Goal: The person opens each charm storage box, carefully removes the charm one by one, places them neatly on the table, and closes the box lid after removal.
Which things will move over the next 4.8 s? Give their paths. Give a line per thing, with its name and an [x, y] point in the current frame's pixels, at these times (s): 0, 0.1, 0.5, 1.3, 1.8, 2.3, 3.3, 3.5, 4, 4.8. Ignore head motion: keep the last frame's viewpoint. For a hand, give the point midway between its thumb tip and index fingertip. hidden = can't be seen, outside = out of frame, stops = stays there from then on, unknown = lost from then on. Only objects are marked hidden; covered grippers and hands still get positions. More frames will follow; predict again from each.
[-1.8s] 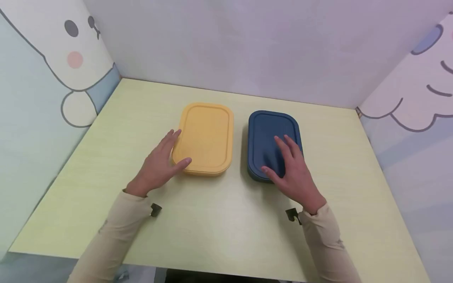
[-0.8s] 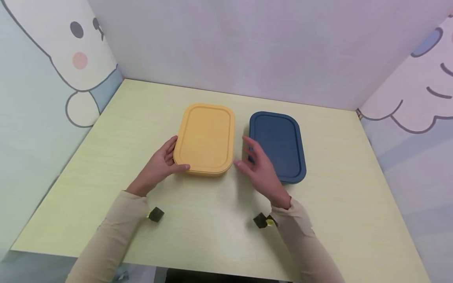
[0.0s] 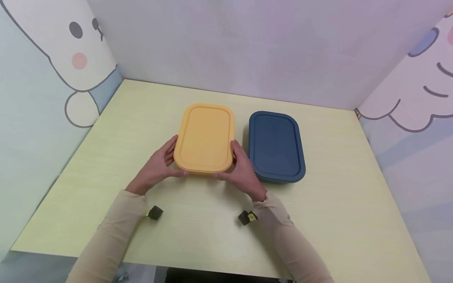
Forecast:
yellow box lid: [205, 138] [205, 137] [205, 136] [202, 124] [200, 107] [198, 122] [192, 127] [192, 128] [190, 132] [138, 128]
left hand: [182, 153] [182, 153] [182, 151] [174, 141] [162, 131] [164, 125] [161, 130] [160, 131] [165, 137] [112, 133]
right hand: [222, 156] [222, 157] [223, 154] [226, 143] [235, 133] [228, 131] [222, 133] [222, 134] [220, 136] [244, 135]

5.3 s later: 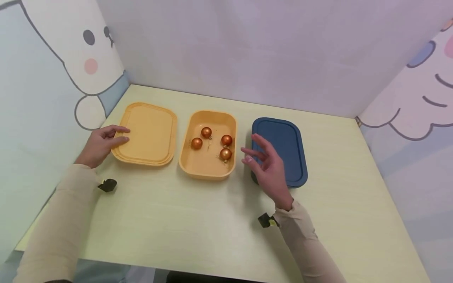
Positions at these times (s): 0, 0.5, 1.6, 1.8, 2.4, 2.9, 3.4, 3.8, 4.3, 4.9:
dark blue box lid: [280, 151] [280, 151] [280, 151] [280, 151] [280, 151] [279, 151] [280, 149] [284, 146] [299, 138] [302, 135]
left hand: [124, 134] [129, 137] [200, 140] [232, 158] [260, 167] [261, 166] [263, 164] [265, 158] [266, 151] [265, 145]
right hand: [251, 146] [251, 149] [274, 142] [291, 146] [302, 160] [300, 161] [303, 158] [314, 154] [345, 152] [332, 156]

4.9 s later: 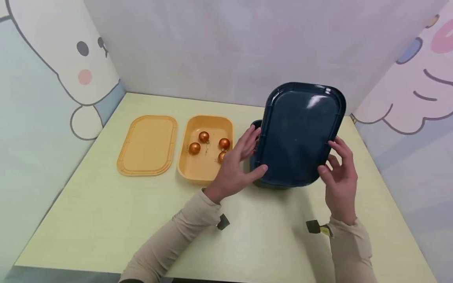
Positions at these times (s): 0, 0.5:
dark blue box lid: [299, 134] [294, 146]
right hand: [328, 154] [317, 158]

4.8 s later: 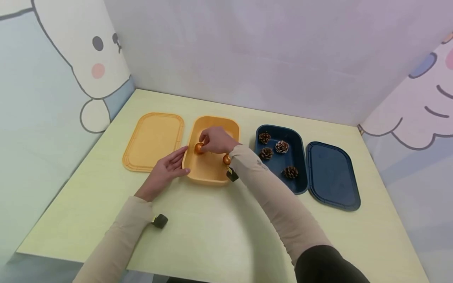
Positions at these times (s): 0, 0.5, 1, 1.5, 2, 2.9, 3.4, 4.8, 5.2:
gold ball ornament: [200, 148] [200, 148] [200, 148] [202, 145] [207, 149] [210, 197] [200, 202] [190, 193] [190, 193]
right hand: [198, 147] [199, 145] [197, 148] [199, 145] [201, 150] [203, 203] [195, 207] [186, 199] [186, 199]

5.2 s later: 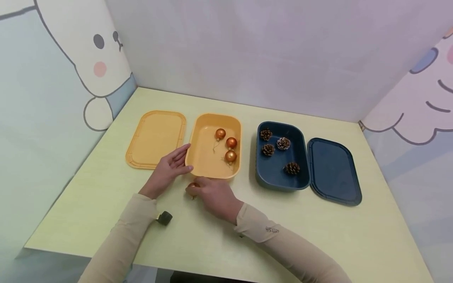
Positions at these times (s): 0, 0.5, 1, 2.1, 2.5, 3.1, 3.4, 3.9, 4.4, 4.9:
gold ball ornament: [230, 156] [230, 156] hidden [229, 158] [228, 159] [226, 158] [224, 160] [220, 172] [216, 190] [211, 195]
right hand: [189, 195] [197, 187] [216, 157] [228, 157] [226, 158] [223, 160] [220, 163] [215, 175] [214, 194] [209, 201]

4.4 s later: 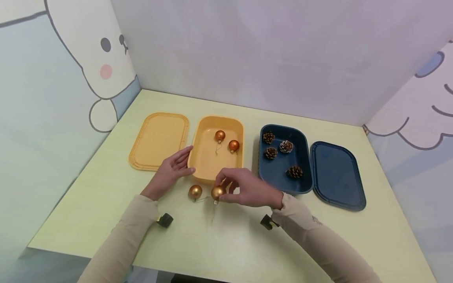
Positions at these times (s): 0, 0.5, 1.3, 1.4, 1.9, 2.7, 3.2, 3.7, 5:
gold ball ornament: [218, 193] [213, 197] [211, 196] [211, 196] [211, 194] [209, 195] stops
right hand: [216, 196] [210, 203] [206, 201] [206, 200] [208, 198] [205, 199] [204, 199] [206, 199] [214, 147]

